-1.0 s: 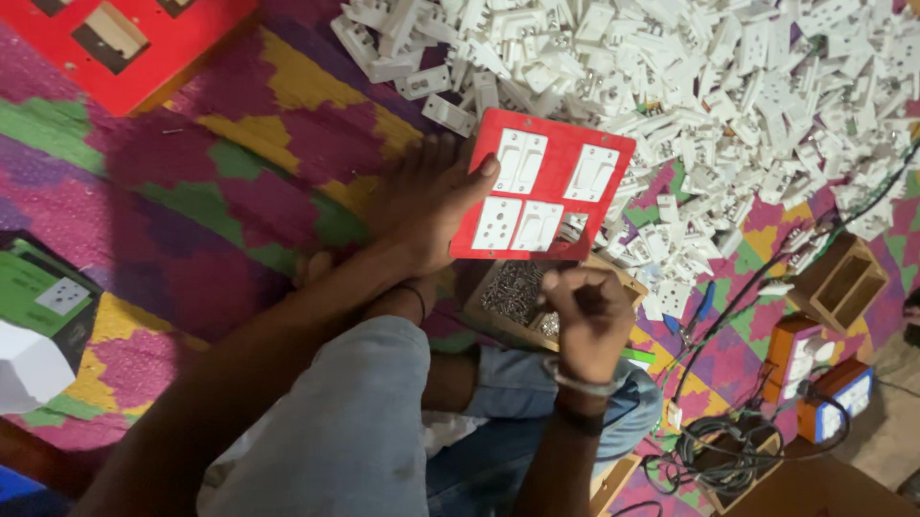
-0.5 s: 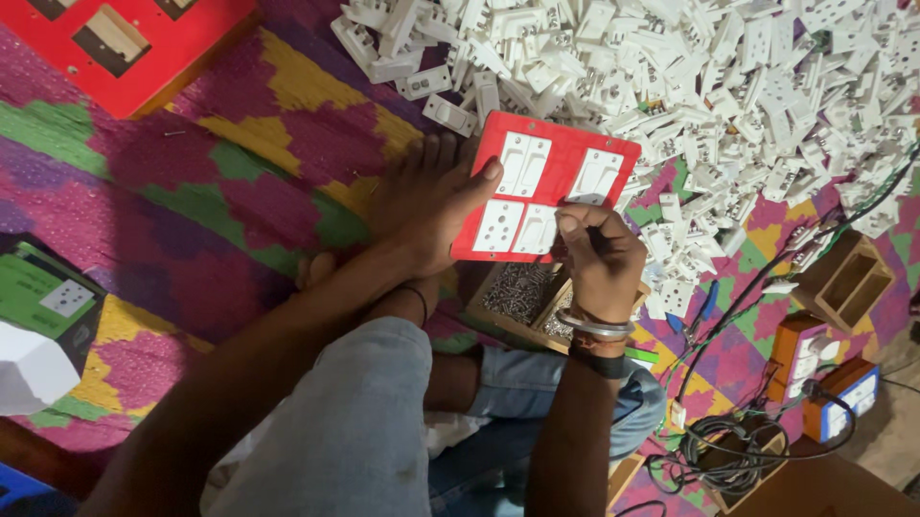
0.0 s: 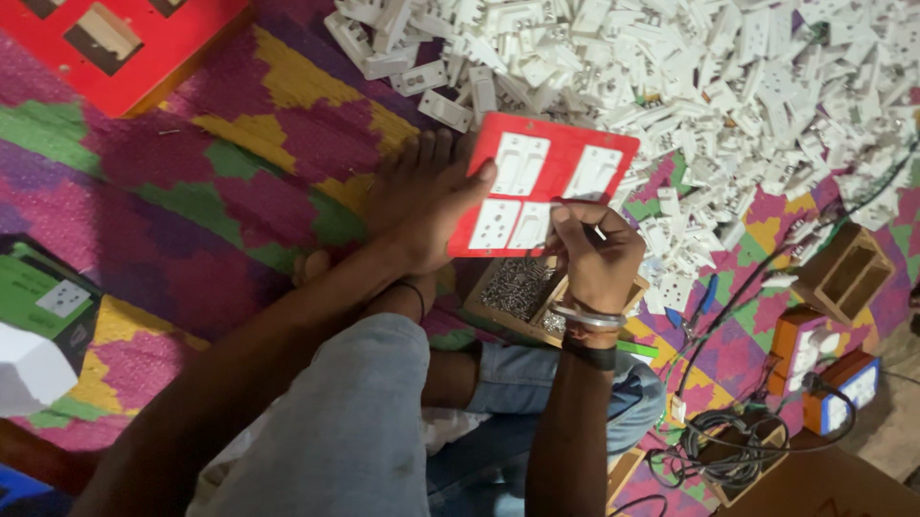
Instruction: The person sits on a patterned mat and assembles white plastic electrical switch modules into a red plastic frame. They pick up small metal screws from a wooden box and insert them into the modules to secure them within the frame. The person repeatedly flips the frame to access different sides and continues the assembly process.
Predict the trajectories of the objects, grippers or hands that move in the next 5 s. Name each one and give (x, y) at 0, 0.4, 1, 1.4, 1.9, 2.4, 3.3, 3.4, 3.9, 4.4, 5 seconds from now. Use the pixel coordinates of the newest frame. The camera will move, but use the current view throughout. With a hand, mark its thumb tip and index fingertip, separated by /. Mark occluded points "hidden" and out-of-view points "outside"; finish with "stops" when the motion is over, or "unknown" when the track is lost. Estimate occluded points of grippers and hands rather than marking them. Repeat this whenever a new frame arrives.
red switchboard plate with white switches: (543, 187) (541, 187) (541, 189) (547, 189) (545, 189) (546, 173) (544, 186) (544, 188) (544, 190) (552, 199) (544, 206)
left hand: (480, 196)/(477, 144) (478, 204)/(472, 152) (487, 181)/(466, 161) (490, 178)/(466, 160) (488, 176)/(462, 157) (473, 190)/(482, 147) (497, 177)/(468, 142) (497, 177)/(466, 148) (491, 177)/(462, 146) (516, 237)/(475, 148) (536, 249)/(524, 187)
right hand: (558, 209)/(559, 212) (562, 219)/(624, 197) (556, 208)/(589, 188) (555, 204)/(603, 187) (555, 209)/(606, 180) (506, 292)/(522, 283) (548, 222)/(549, 216) (541, 220)/(548, 212) (536, 218)/(563, 213) (545, 229)/(623, 201) (533, 227)/(612, 196)

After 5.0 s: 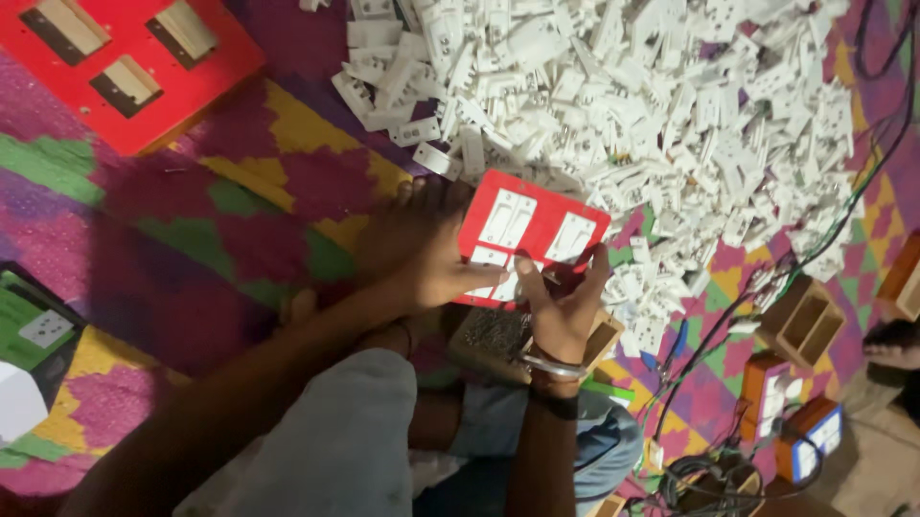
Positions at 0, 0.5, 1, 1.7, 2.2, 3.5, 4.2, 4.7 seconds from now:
red switchboard plate with white switches: (532, 241) (534, 239) (534, 239) (537, 240) (536, 240) (537, 255) stops
left hand: (525, 281)/(515, 223) (515, 271)/(519, 211) (513, 270)/(521, 217) (515, 280)/(506, 224) (500, 273)/(483, 201) (506, 278)/(463, 195) (502, 282)/(465, 184) (502, 251)/(460, 193)
right hand: (522, 260)/(594, 233) (527, 261)/(597, 235) (538, 261)/(595, 232) (527, 265)/(596, 245) (526, 262)/(597, 238) (556, 298)/(587, 289) (555, 304)/(591, 296) (618, 371)/(664, 360)

